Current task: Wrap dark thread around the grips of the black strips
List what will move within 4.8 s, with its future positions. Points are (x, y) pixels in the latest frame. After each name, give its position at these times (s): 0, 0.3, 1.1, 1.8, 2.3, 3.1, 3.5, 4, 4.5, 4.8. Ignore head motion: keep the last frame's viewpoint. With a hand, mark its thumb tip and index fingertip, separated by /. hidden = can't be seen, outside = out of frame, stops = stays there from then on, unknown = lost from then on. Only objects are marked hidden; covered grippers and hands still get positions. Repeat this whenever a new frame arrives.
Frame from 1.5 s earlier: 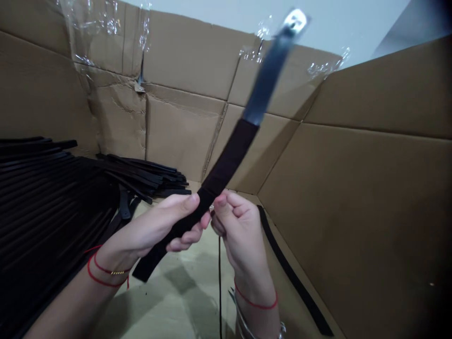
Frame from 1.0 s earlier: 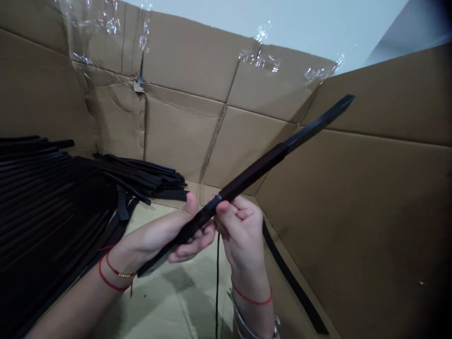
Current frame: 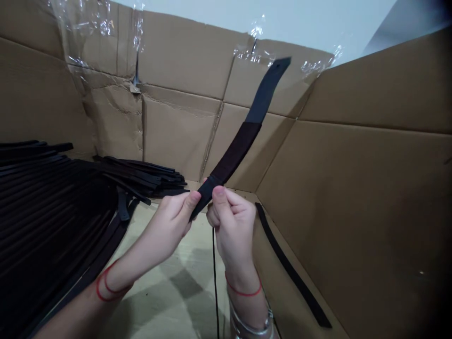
curved black strip with thread-wrapped grip: (233, 157) (245, 168) (234, 153) (255, 156) (253, 163) (249, 163) (272, 170) (227, 170) (247, 162) (255, 168)
dark thread: (215, 273) (218, 273) (210, 274) (225, 286) (219, 274) (224, 280) (240, 276) (219, 279) (220, 273) (220, 272)
left hand: (199, 189)/(194, 223) (207, 194)/(201, 222) (199, 191)/(191, 221) (205, 194)/(198, 221) (204, 195)/(198, 222) (204, 201)/(197, 235) (213, 209)/(208, 243) (198, 192)/(189, 228) (198, 190)/(201, 225) (208, 200)/(197, 221)
right hand: (217, 186)/(208, 203) (218, 186)/(207, 192) (213, 188)/(207, 209) (218, 187)/(211, 191) (216, 186)/(210, 203) (212, 194)/(209, 204) (246, 187)/(248, 212) (198, 193)/(200, 212) (222, 191)/(207, 187) (215, 191)/(210, 185)

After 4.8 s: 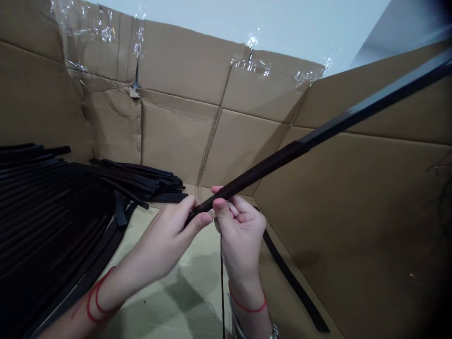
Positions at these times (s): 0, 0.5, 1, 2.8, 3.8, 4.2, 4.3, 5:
curved black strip with thread-wrapped grip: (254, 174) (239, 174) (230, 174) (175, 151) (220, 174) (221, 174) (221, 170) (236, 170)
dark thread: (222, 278) (226, 283) (220, 283) (124, 317) (215, 266) (204, 263) (206, 264) (214, 266)
left hand: (209, 205)/(198, 226) (196, 197)/(193, 250) (197, 195)/(198, 245) (171, 173)/(166, 204) (201, 191)/(196, 211) (193, 185)/(187, 213) (195, 188)/(195, 224) (206, 198)/(199, 223)
right hand: (216, 197)/(211, 190) (218, 201)/(209, 208) (210, 206)/(197, 205) (213, 168)/(215, 175) (201, 188)/(198, 193) (193, 195)/(190, 206) (194, 193)/(189, 199) (210, 190)/(205, 197)

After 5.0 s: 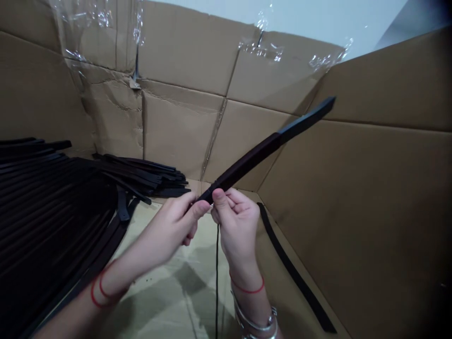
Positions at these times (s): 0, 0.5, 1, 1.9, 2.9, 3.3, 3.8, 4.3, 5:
curved black strip with thread-wrapped grip: (242, 166) (241, 156) (224, 160) (237, 158) (246, 157) (249, 157) (241, 162) (238, 157) (227, 158)
dark thread: (217, 271) (213, 276) (209, 285) (224, 280) (224, 291) (230, 283) (216, 298) (223, 303) (231, 313)
left hand: (209, 197)/(201, 223) (199, 188)/(204, 233) (196, 185)/(194, 224) (204, 190)/(202, 236) (206, 197)/(208, 248) (204, 203)/(203, 241) (201, 188)/(196, 217) (193, 187)/(198, 243) (199, 196)/(198, 246)
right hand: (213, 188)/(207, 195) (207, 191)/(201, 195) (207, 193)/(194, 204) (211, 193)/(217, 224) (211, 204)/(211, 224) (220, 199)/(209, 193) (205, 191)/(199, 206) (202, 201)/(207, 206) (214, 204)/(220, 210)

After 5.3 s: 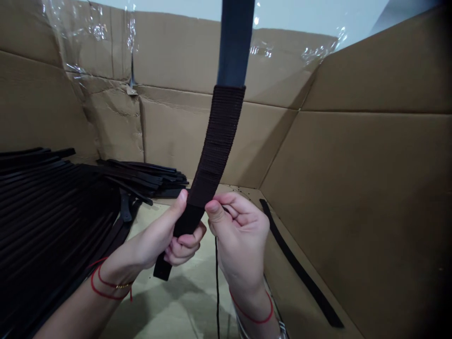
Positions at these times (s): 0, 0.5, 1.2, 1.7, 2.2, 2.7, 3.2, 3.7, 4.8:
curved black strip with thread-wrapped grip: (212, 162) (216, 161) (226, 156) (246, 159) (235, 157) (228, 158) (253, 161) (238, 152) (238, 148)
dark thread: (217, 281) (211, 277) (210, 273) (214, 278) (219, 281) (211, 281) (211, 279) (209, 282) (211, 296)
left hand: (186, 188)/(182, 243) (186, 188)/(173, 243) (190, 189)/(190, 223) (202, 200)/(202, 234) (196, 197)/(204, 242) (199, 201)/(206, 235) (202, 203)/(194, 229) (195, 193)/(188, 227) (197, 198)/(193, 224)
right hand: (204, 196)/(210, 203) (202, 199)/(207, 203) (206, 193)/(196, 185) (214, 188)/(202, 184) (207, 192)/(201, 202) (209, 190)/(202, 208) (206, 195)/(202, 186) (210, 193)/(199, 193) (206, 193)/(201, 217)

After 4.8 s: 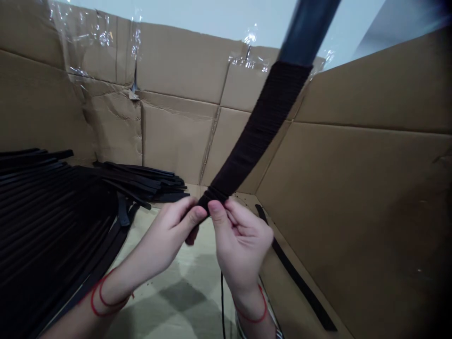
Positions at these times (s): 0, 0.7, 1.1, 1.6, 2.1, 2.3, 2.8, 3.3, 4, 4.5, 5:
curved black strip with thread-wrapped grip: (244, 157) (265, 161) (263, 159) (227, 164) (236, 162) (242, 164) (242, 173) (238, 160) (215, 163) stops
dark thread: (222, 297) (218, 285) (221, 291) (211, 290) (217, 292) (221, 287) (230, 316) (226, 282) (229, 297) (222, 289) (225, 290)
left hand: (205, 204)/(198, 228) (201, 198)/(205, 233) (196, 209)/(206, 249) (190, 191)/(191, 239) (189, 195)/(192, 234) (197, 198)/(198, 244) (197, 201)/(187, 245) (200, 200)/(209, 237) (192, 189)/(195, 235) (186, 187)/(186, 243) (200, 208)/(214, 209)
right hand: (215, 198)/(209, 222) (208, 211)/(195, 206) (200, 212)/(198, 213) (194, 213)/(186, 211) (193, 208)/(191, 218) (204, 205)/(206, 213) (196, 217)/(197, 246) (213, 203)/(214, 219) (197, 206)/(201, 211) (209, 209)/(206, 222) (204, 212)/(201, 226)

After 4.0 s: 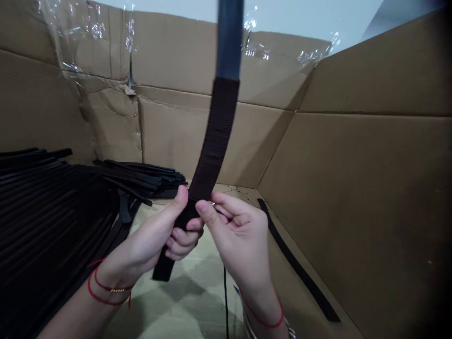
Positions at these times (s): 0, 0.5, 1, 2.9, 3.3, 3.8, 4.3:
curved black strip with thread-wrapped grip: (212, 155) (214, 158) (212, 156) (196, 220) stops
dark thread: (226, 294) (219, 286) (222, 287) (198, 316) (200, 316) outside outside
small black thread snips: (234, 296) (234, 296) (234, 296) (215, 277) (203, 264) (204, 273) (204, 276)
left hand: (189, 183)/(192, 231) (182, 181)/(182, 239) (196, 203)/(211, 203) (196, 245)/(196, 253) (197, 246)/(201, 251) (196, 248)/(203, 249) (199, 250)/(201, 253)
right hand: (194, 200)/(198, 206) (205, 204)/(203, 217) (200, 207)/(198, 221) (216, 281)/(212, 281) (201, 265)/(195, 277) (195, 264)/(193, 277) (197, 265)/(191, 278)

